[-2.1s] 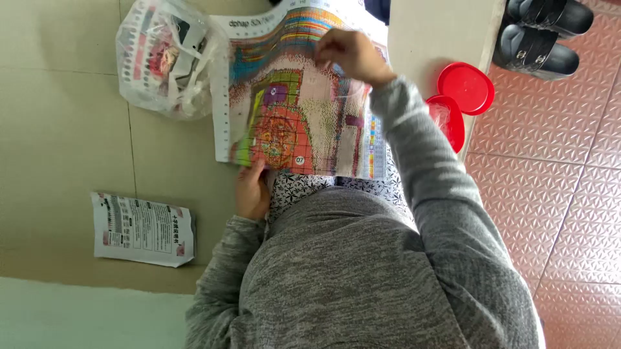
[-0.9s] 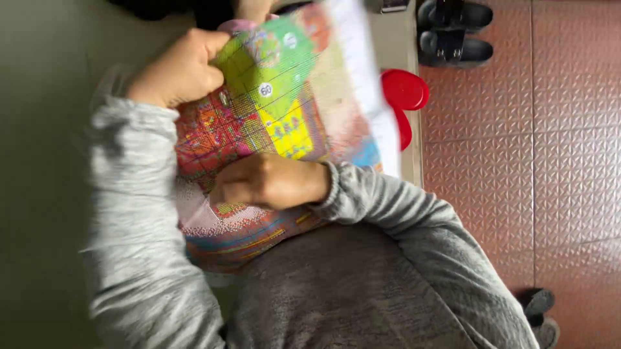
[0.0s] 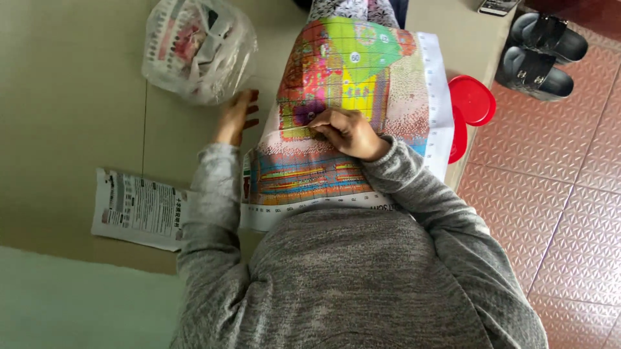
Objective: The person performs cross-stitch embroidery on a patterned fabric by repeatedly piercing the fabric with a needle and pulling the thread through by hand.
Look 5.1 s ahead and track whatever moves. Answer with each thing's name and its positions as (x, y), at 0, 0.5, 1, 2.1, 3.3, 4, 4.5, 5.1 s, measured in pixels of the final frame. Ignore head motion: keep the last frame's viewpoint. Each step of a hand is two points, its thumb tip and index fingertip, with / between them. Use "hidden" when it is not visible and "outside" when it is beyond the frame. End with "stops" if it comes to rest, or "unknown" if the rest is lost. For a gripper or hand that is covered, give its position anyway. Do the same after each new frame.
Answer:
colorful patterned cross-stitch fabric: (340, 116) (333, 114) (293, 109) (309, 121) (310, 123) (316, 117) (310, 121) (306, 118)
needle with pale pink thread: (305, 127) (305, 125) (316, 113) (315, 174) (329, 164) (317, 164) (315, 170) (369, 143)
left hand: (246, 88)/(253, 92) (270, 139)/(264, 127) (173, 104)/(171, 105) (210, 119)/(213, 120) (299, 134)/(294, 133) (293, 129)/(288, 114) (292, 128)/(298, 125) (299, 141)/(301, 140)
right hand: (316, 128)/(312, 125) (318, 126)/(313, 124) (332, 114)/(331, 112) (326, 190)/(319, 179) (345, 159)/(337, 157) (325, 177)/(318, 167) (327, 179)/(315, 172) (399, 127)/(397, 127)

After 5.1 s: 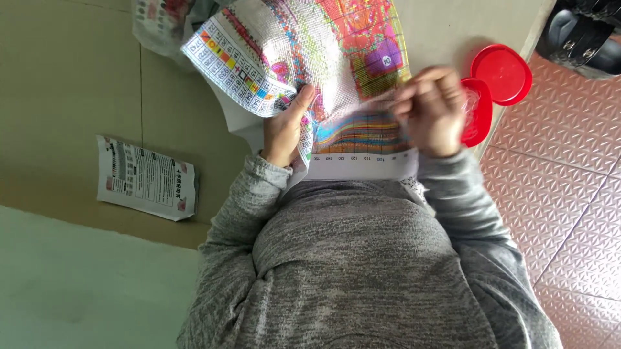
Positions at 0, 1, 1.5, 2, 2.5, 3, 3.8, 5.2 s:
needle with pale pink thread: (390, 99) (341, 101) (337, 96) (336, 95) (341, 98) (341, 104) (354, 117) (337, 104)
left hand: (312, 94)/(315, 95) (325, 100)/(315, 101) (328, 103)/(312, 84) (336, 100)/(314, 92) (328, 104)/(322, 90) (329, 109)/(324, 95) (330, 105)/(304, 84) (325, 111)/(314, 94)
right hand: (426, 79)/(424, 80) (359, 103)/(347, 100) (358, 108)/(347, 97) (355, 104)/(346, 101) (354, 99)/(348, 98) (352, 102)/(347, 104) (342, 135)/(345, 137) (354, 107)/(343, 101)

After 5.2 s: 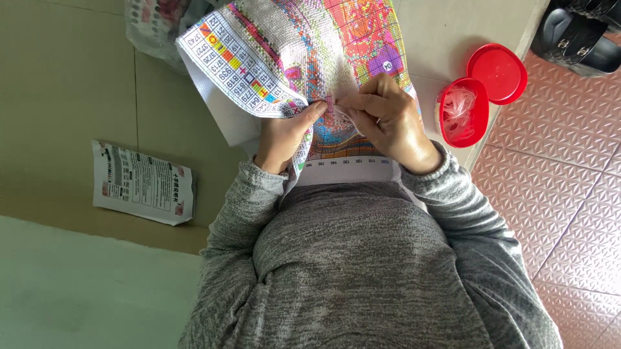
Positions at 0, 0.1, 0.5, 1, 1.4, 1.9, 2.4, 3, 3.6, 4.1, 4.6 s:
needle with pale pink thread: (335, 104) (334, 103) (333, 102) (335, 106) (329, 111) (329, 111) (318, 107) (365, 238) (337, 116) (328, 109) (326, 108)
left hand: (323, 111)/(312, 94) (334, 101)/(310, 109) (331, 106)/(310, 101) (330, 110)/(314, 123) (316, 117)/(313, 110) (318, 117)/(306, 97) (328, 108)/(313, 99) (317, 107)/(308, 88) (328, 110)/(315, 97) (331, 111)/(309, 109) (328, 116)/(304, 98)
right hand: (352, 107)/(341, 100) (354, 108)/(341, 103) (354, 105)/(341, 102) (349, 102)/(339, 103) (337, 106)/(329, 108) (337, 106)/(330, 108) (329, 113)/(323, 105) (384, 276)/(391, 277) (346, 113)/(342, 110) (344, 114)/(338, 111) (341, 108)/(333, 106)

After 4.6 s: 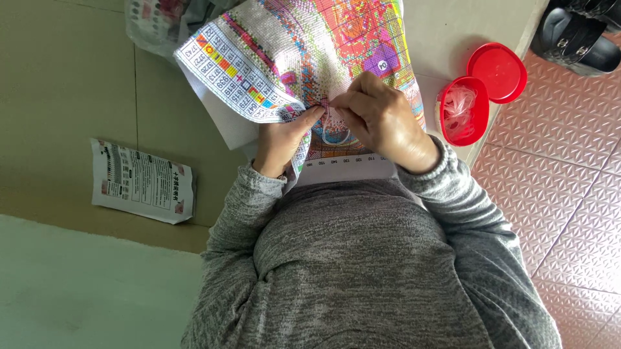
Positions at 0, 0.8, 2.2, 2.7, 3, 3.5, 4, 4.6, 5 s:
colorful patterned cross-stitch fabric: (310, 72) (314, 72) (323, 74) (321, 76) (322, 77) (317, 79) (319, 76) (314, 76) (313, 76)
needle with pale pink thread: (328, 105) (332, 106) (366, 255) (342, 166) (336, 150) (334, 125) (417, 85) (330, 110) (329, 109)
left hand: (330, 113)/(306, 94) (329, 105)/(311, 125) (314, 109)/(305, 91) (316, 96)/(315, 98) (324, 102)/(310, 108) (317, 115)/(300, 97) (319, 114)/(309, 102) (319, 115)/(294, 84) (318, 116)/(290, 81)
right hand: (343, 105)/(335, 103) (343, 101)/(337, 102) (396, 298)/(393, 289) (361, 174)/(357, 175) (349, 155)/(344, 148) (349, 125)/(346, 121) (452, 59)/(454, 58) (347, 114)/(337, 110) (351, 113)/(338, 109)

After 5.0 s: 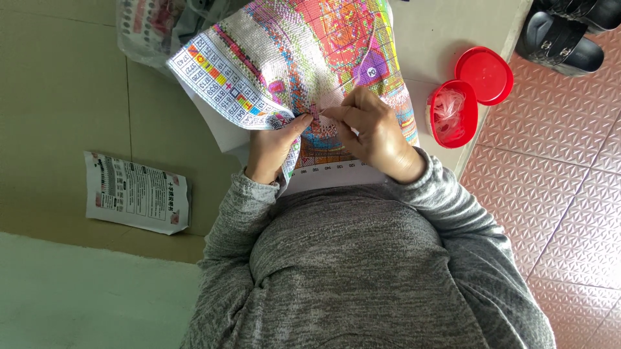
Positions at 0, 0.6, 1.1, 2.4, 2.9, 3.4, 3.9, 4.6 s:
colorful patterned cross-stitch fabric: (303, 82) (304, 82) (298, 84) (314, 91) (304, 80) (300, 85) (295, 87) (300, 88)
needle with pale pink thread: (319, 114) (322, 112) (320, 123) (327, 121) (321, 118) (309, 123) (313, 116) (370, 189)
left hand: (309, 121)/(280, 88) (320, 114)/(295, 120) (316, 125)/(300, 134) (310, 136)/(296, 112) (288, 140)/(274, 120) (288, 138)/(288, 129) (304, 129)/(286, 100) (303, 124)/(293, 108)

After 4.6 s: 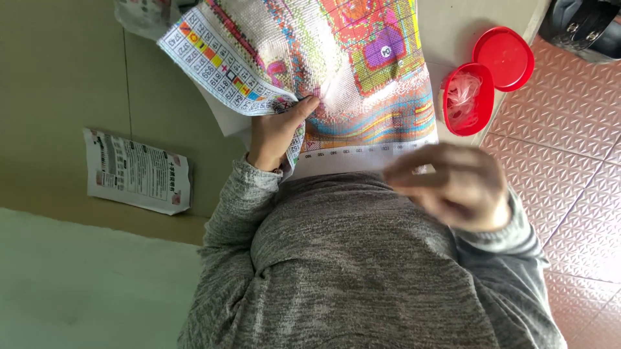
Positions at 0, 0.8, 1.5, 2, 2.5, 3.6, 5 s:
needle with pale pink thread: (384, 176) (374, 186) (328, 100) (328, 98) (329, 103) (377, 205) (328, 105)
left hand: (315, 106)/(305, 89) (319, 108)/(304, 83) (319, 109)/(294, 72) (317, 108)/(291, 72) (318, 110)/(309, 94) (316, 103)/(304, 84) (319, 113)/(297, 79)
right hand: (405, 187)/(399, 186) (386, 175)/(383, 180) (348, 110)/(334, 100) (341, 98)/(333, 95) (339, 99)/(335, 101) (395, 237)/(403, 238) (345, 109)/(337, 109)

